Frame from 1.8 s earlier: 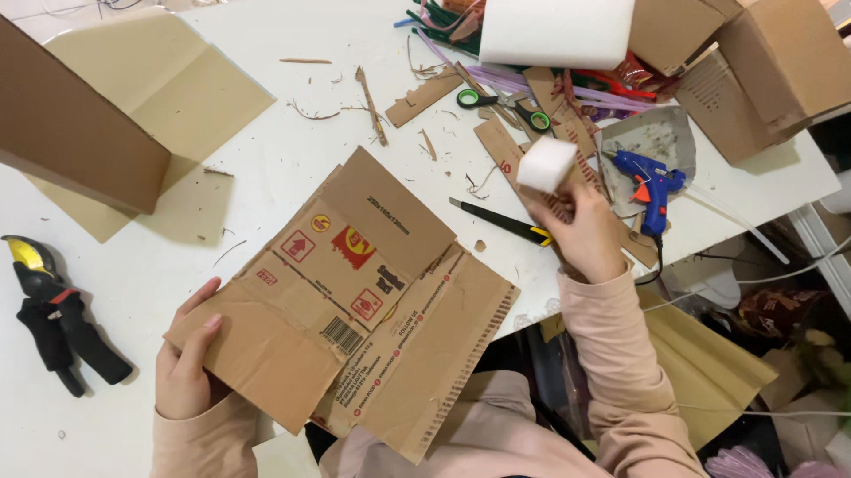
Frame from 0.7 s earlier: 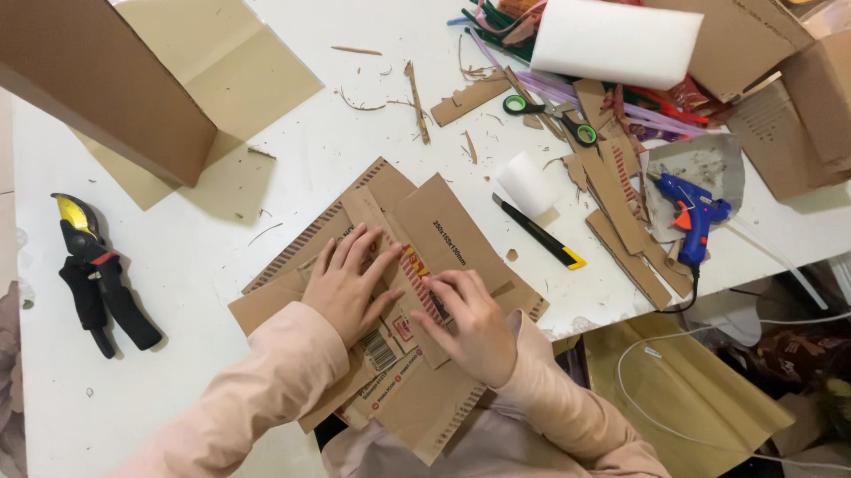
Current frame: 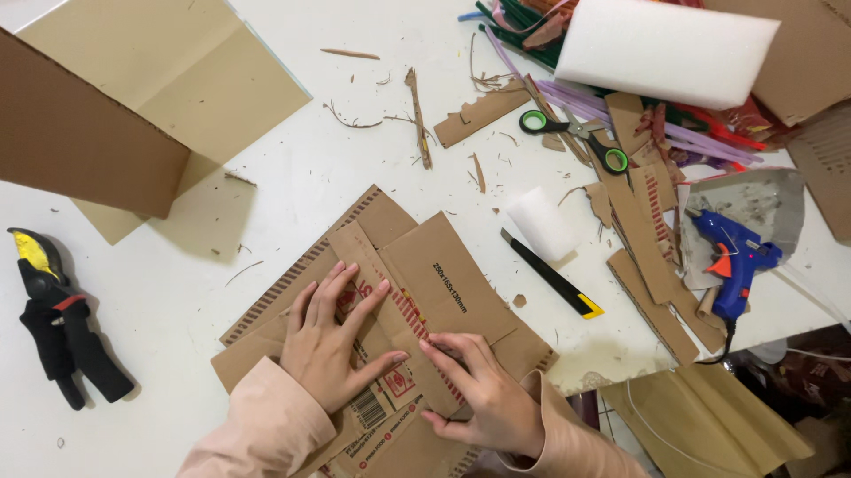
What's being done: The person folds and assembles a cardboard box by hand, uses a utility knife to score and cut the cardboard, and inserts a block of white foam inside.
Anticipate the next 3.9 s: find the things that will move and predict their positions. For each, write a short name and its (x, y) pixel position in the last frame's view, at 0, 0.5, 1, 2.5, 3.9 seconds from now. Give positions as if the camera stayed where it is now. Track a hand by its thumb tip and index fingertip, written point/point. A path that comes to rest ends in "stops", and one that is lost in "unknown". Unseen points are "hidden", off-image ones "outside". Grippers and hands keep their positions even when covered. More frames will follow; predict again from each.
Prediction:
black and yellow utility knife: (552, 275) (552, 275) (551, 273) (444, 275) (409, 284)
left hand: (405, 356)/(388, 285) (406, 355)/(389, 283) (407, 355)/(388, 286) (413, 354)/(386, 288) (375, 346)/(403, 304)
right hand: (420, 409)/(422, 342) (419, 407)/(423, 341) (546, 282)/(562, 264) (453, 305)/(442, 267) (426, 318)/(405, 285)

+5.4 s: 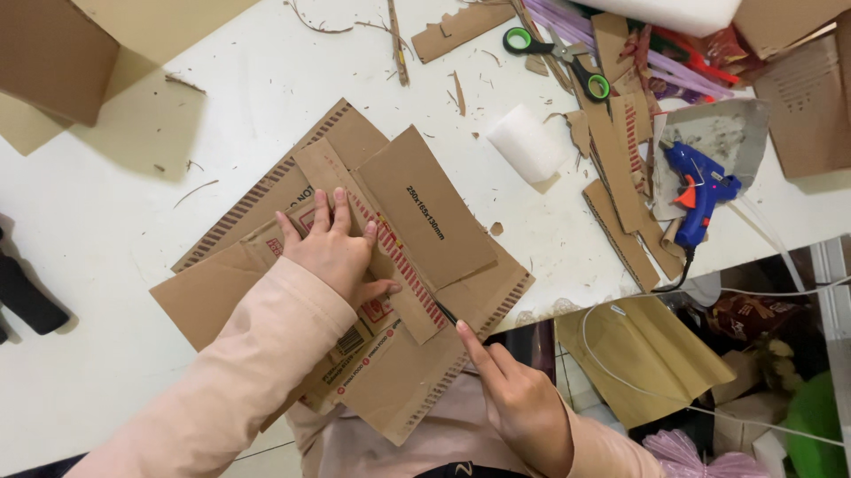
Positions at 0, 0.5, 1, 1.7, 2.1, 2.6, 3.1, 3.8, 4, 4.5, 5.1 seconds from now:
small printed cardboard panel with barcode: (332, 272) (332, 272) (332, 272) (332, 272) (332, 272) (332, 272) (335, 277) (352, 322) (352, 322) (359, 333) (377, 338)
cardboard strip with red stripes: (370, 240) (371, 242) (369, 240) (373, 242) (371, 241) (373, 241) (387, 223) (609, 149) stops
black and yellow utility knife: (460, 328) (487, 319) (387, 211) (431, 279) (454, 316) (467, 335) (473, 281) (545, 202) (521, 187) stops
left hand: (397, 291)/(372, 226) (399, 294)/(375, 223) (388, 294)/(376, 229) (397, 294)/(376, 227) (398, 293)/(376, 227) (398, 290)/(376, 225) (321, 282)/(280, 210) (265, 358)/(231, 297) (269, 265)/(204, 206) (305, 269)/(290, 219) (313, 278)/(337, 265)
right hand: (490, 367)/(465, 327) (509, 363)/(498, 323) (407, 236)/(385, 203) (459, 313)/(428, 271) (486, 358)/(456, 315) (499, 375)/(476, 338) (432, 324)/(463, 320) (553, 226)/(557, 201) (535, 216)/(539, 193) (402, 252)/(397, 221) (402, 265)/(389, 258)

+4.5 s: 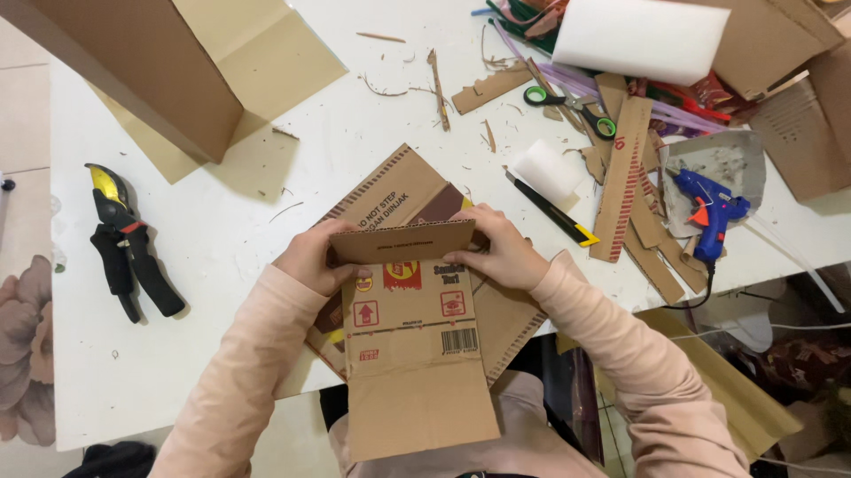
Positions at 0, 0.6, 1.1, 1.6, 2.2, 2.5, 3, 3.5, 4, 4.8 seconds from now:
small printed cardboard panel with barcode: (414, 323) (429, 326) (432, 327) (432, 323) (432, 324) (435, 331) (437, 328) (432, 331) (429, 329) (423, 314)
left hand: (367, 274)/(358, 232) (374, 282)/(394, 270) (364, 296)/(387, 277) (383, 292)/(383, 285) (386, 301)/(406, 277) (390, 306)/(409, 285) (394, 295)/(405, 272) (393, 317)/(413, 275) (425, 290)/(417, 276) (377, 284)/(396, 267)
right hand: (449, 258)/(445, 232) (449, 266)/(439, 259) (450, 267)/(439, 263) (445, 269)/(441, 264) (437, 279)/(437, 270) (439, 281)/(442, 278) (459, 286)/(455, 267) (454, 279)/(448, 263) (447, 275)/(441, 249) (467, 294)/(426, 279)

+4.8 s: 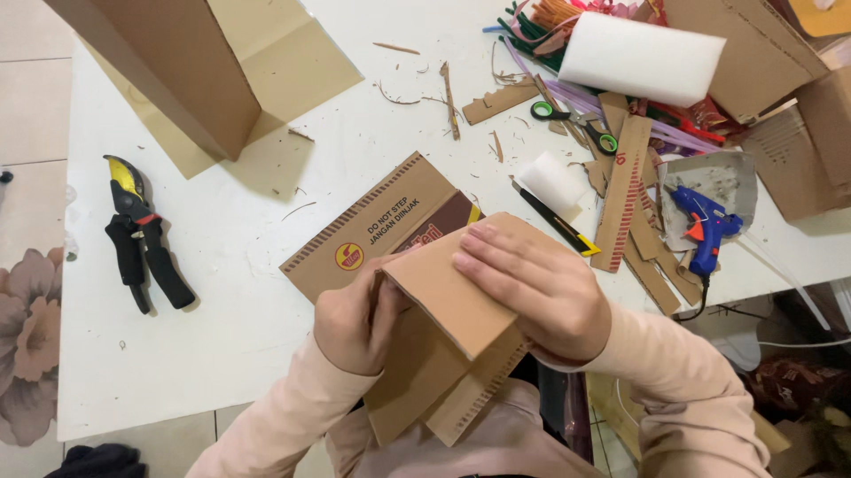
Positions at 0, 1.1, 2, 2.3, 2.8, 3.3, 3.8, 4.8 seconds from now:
small printed cardboard panel with barcode: (445, 305) (452, 326) (453, 269) (449, 282) (447, 303) (444, 312) (447, 320) (440, 324)
left hand: (396, 279)/(415, 264) (393, 315)/(412, 288) (384, 309)/(413, 276) (414, 287)/(423, 259) (396, 321)/(409, 287) (407, 339)/(402, 293) (412, 353)/(406, 299) (408, 376)/(406, 304)
right hand: (491, 287)/(450, 272) (453, 325)/(413, 291) (449, 297)/(428, 279) (430, 281)/(415, 274) (435, 328)/(410, 304) (420, 326)/(403, 308) (446, 320)/(425, 295) (474, 309)/(452, 284)

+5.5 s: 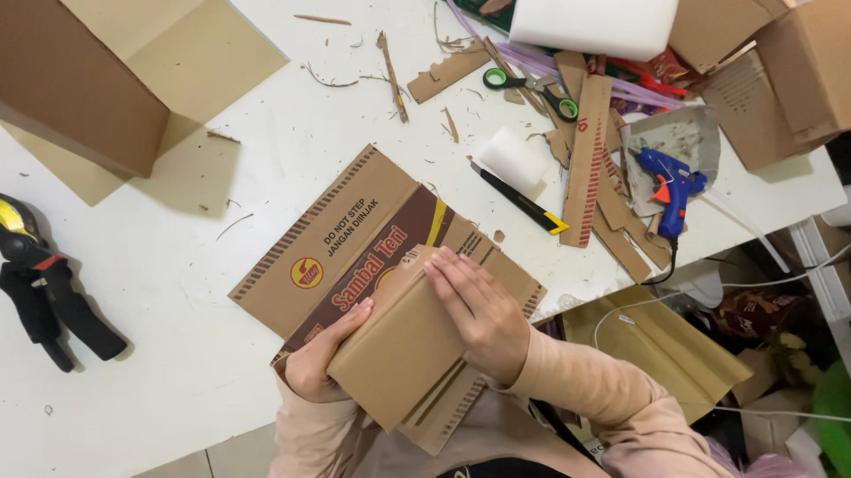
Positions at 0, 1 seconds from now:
right hand: (472, 304)/(430, 268) (426, 307)/(396, 290)

